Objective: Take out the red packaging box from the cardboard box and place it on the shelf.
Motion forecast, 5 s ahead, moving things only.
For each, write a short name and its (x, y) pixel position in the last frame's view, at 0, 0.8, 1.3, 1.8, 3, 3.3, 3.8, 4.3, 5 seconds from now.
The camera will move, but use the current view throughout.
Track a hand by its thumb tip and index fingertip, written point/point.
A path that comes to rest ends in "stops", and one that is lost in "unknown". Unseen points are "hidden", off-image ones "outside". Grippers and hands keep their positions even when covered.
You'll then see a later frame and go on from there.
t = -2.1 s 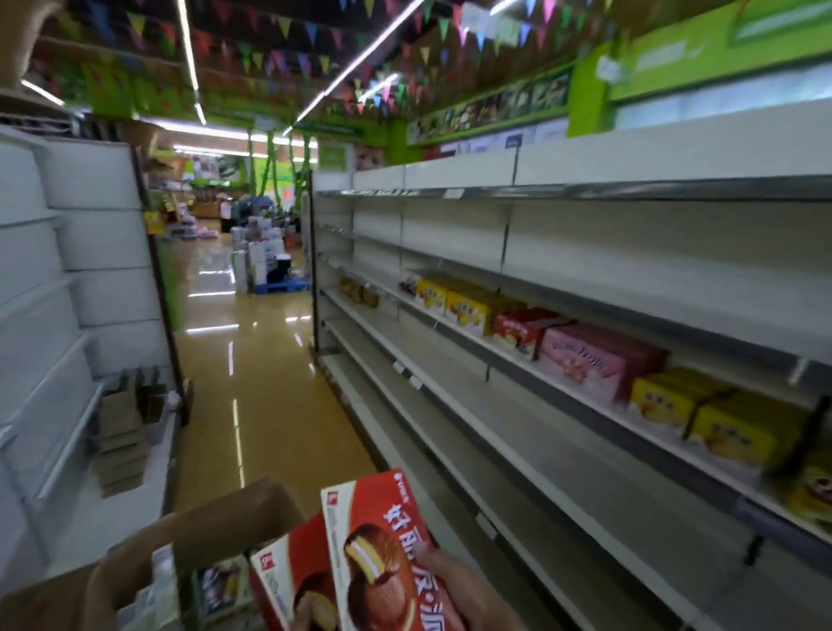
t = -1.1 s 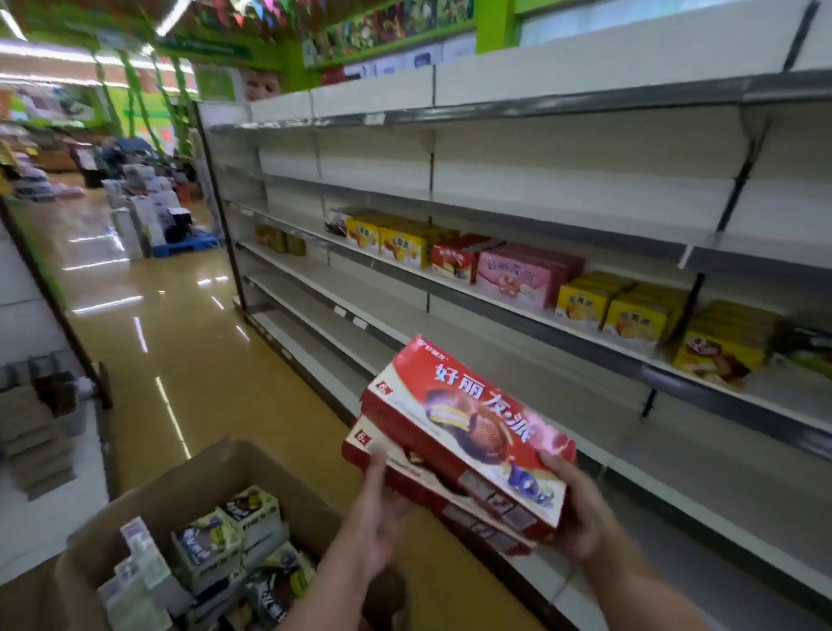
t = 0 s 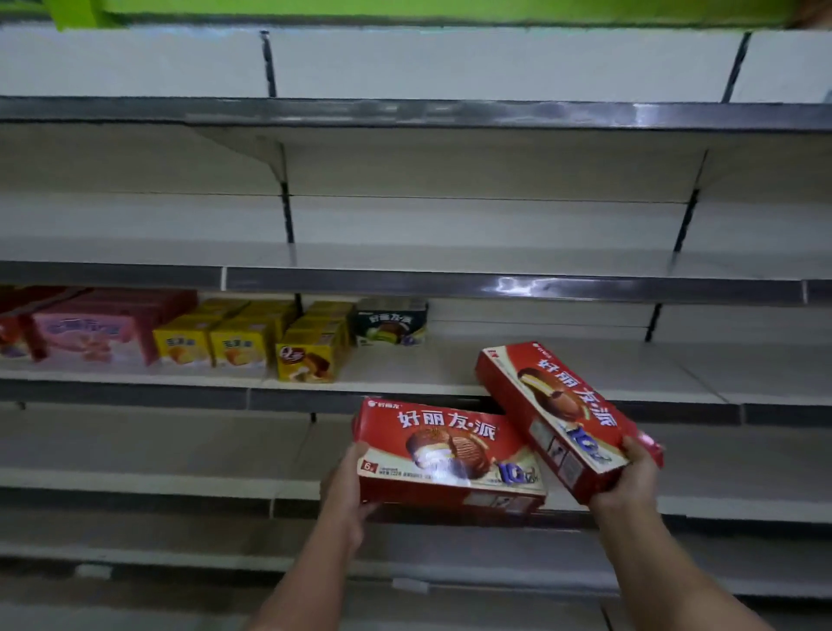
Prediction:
red Choco Pie box: (566, 416) (622, 373) (624, 365) (624, 365) (618, 365) (621, 363) (561, 344) (506, 345) (490, 333)
red Choco Pie box: (449, 455) (544, 324) (515, 315) (512, 322) (511, 309) stops
left hand: (371, 449)/(381, 459) (449, 370)/(452, 376) (447, 342)/(455, 348) (439, 333)/(436, 337) (581, 356)/(578, 363) (603, 352)/(600, 369) (557, 354)/(543, 361) (463, 355)/(449, 346) (460, 336)/(445, 328)
right hand: (614, 432)/(599, 446) (653, 377)/(677, 416) (544, 349)/(552, 362) (544, 340)/(547, 341) (609, 351)/(650, 350) (630, 351)/(641, 355) (605, 344)/(606, 364) (540, 340)/(548, 334) (521, 328)/(531, 329)

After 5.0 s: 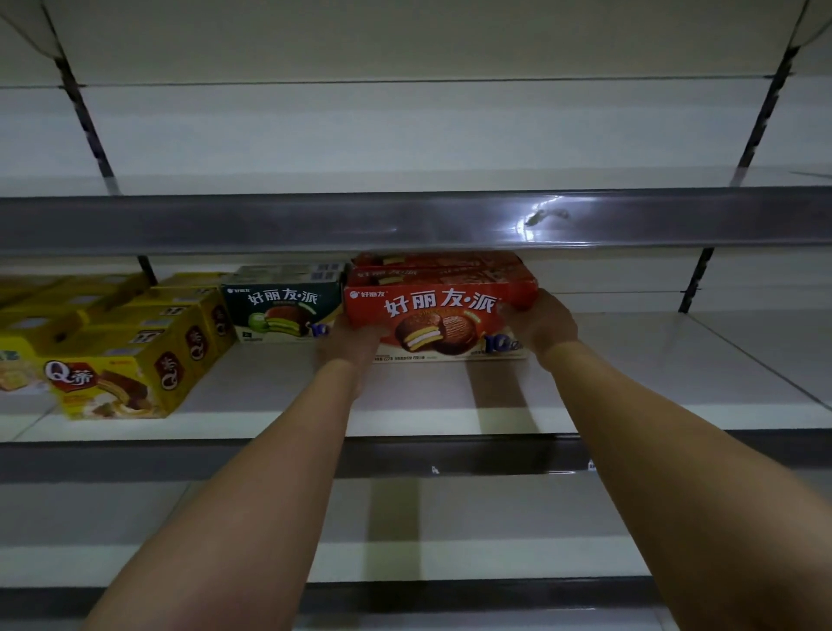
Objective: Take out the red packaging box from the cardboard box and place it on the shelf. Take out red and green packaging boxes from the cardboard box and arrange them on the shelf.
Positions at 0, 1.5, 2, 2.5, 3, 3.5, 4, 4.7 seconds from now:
left hand: (394, 321)/(373, 308) outside unknown
right hand: (497, 304)/(513, 304) (339, 551)/(338, 463) unknown

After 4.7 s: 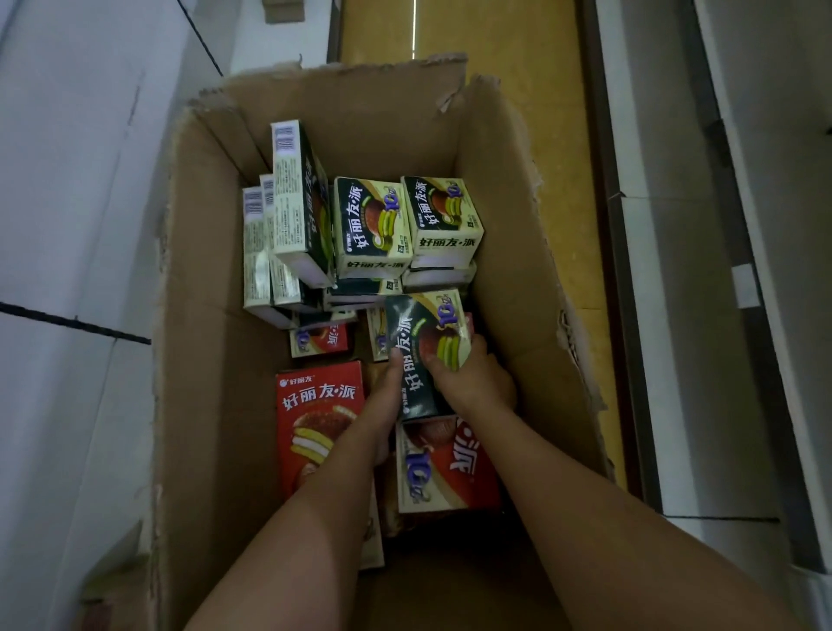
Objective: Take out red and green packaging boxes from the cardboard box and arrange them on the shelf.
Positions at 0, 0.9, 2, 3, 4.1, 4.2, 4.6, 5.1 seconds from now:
large red Choco Pie box: (445, 455) (429, 501) outside hidden hidden hidden hidden hidden
green Choco Pie box: (429, 351) (405, 309) hidden hidden hidden hidden hidden hidden
left hand: (401, 341)/(424, 363) (298, 298)/(382, 340) unknown
right hand: (426, 346)/(471, 336) (421, 299)/(427, 307) unknown

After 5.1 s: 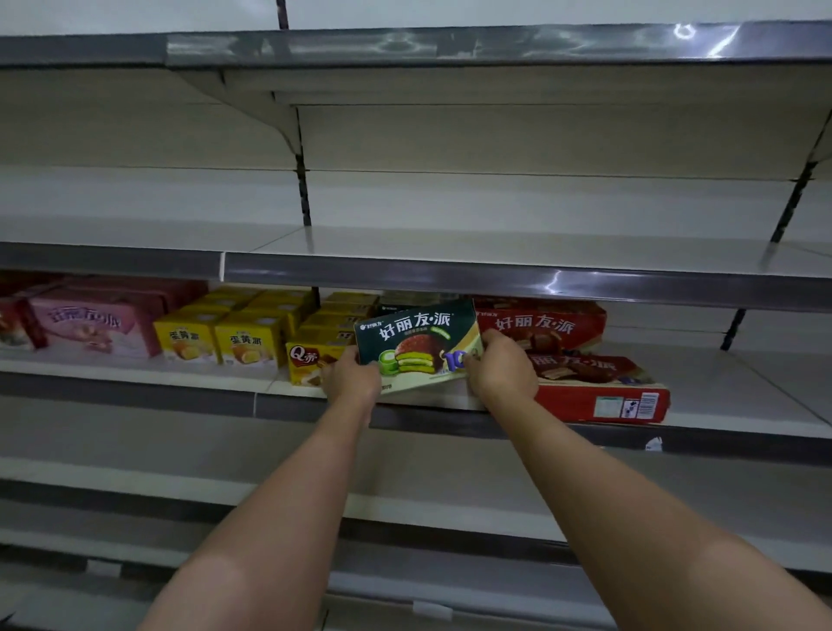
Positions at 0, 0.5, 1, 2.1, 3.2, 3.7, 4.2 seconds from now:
large red Choco Pie box: (585, 388) (585, 388) (585, 388) (580, 390) (535, 358) (530, 346) (534, 349)
left hand: (371, 362)/(366, 347) (390, 353)/(363, 332) (403, 334)/(375, 322) (466, 356)/(468, 360) (485, 376)/(474, 358) (501, 359)/(468, 334) (482, 379)/(465, 368)
right hand: (468, 352)/(476, 348) (428, 361)/(451, 349) (430, 347)/(440, 335) (534, 344)/(550, 343) (588, 371)/(597, 373) (566, 345)/(577, 354) (567, 386)/(569, 392)

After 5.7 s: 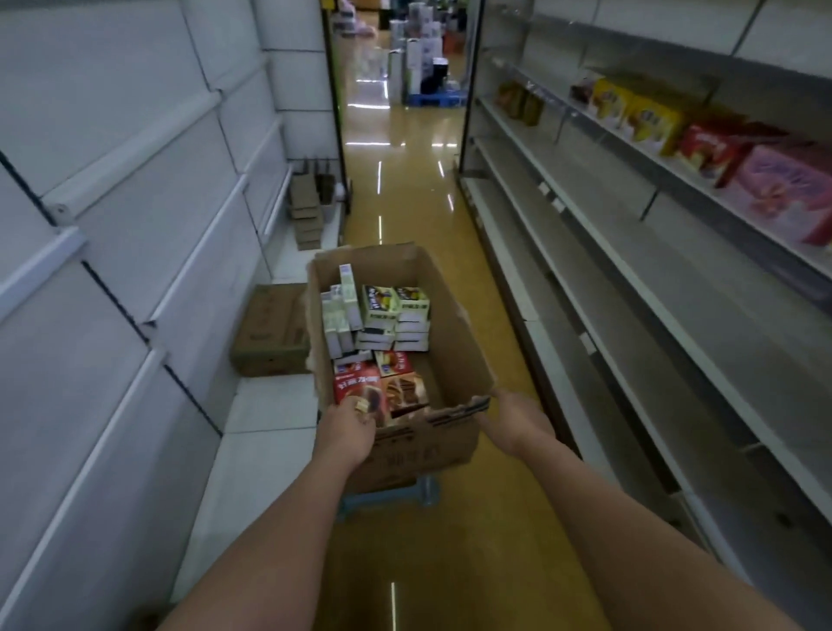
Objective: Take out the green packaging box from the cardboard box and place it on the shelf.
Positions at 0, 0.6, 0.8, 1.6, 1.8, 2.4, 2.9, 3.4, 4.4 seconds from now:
green Choco Pie box: (350, 297) (350, 297) (350, 297) (349, 285) (355, 287) (359, 288) (376, 278) (413, 270) (449, 277)
pair of green Choco Pie boxes: (334, 320) (334, 320) (334, 320) (333, 303) (337, 304) (336, 303) (344, 285) (369, 276) (421, 278)
left hand: (369, 414)/(358, 398) (351, 350)/(338, 341) (353, 327)/(337, 322) (339, 304)/(321, 310) (348, 303)/(325, 308) (343, 299)/(325, 291) (346, 283)/(319, 275) (363, 263)/(350, 259) (425, 262)/(415, 248)
right hand: (474, 406)/(487, 390) (412, 324)/(423, 315) (408, 300)/(414, 291) (346, 285)/(361, 292) (345, 291)/(364, 292) (353, 295)/(365, 285) (376, 280)/(386, 276) (419, 256)/(420, 267) (412, 258)/(460, 269)

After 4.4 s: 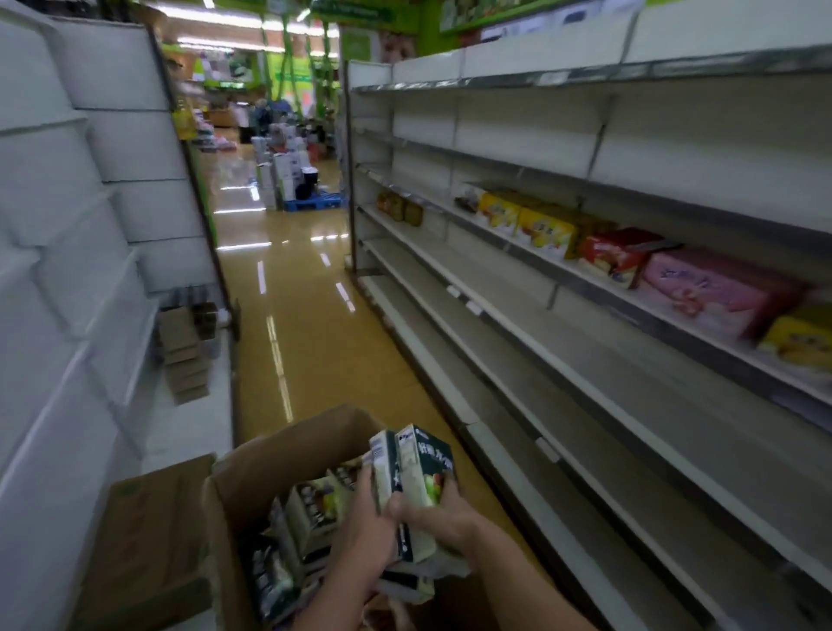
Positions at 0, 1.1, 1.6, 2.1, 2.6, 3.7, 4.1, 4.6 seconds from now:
green Choco Pie box: (432, 494) outside hidden outside outside outside stops
pair of green Choco Pie boxes: (390, 501) outside outside outside outside outside outside outside
left hand: (395, 486)/(371, 457) outside outside outside outside outside outside outside
right hand: (384, 502)/(438, 471) outside outside unknown

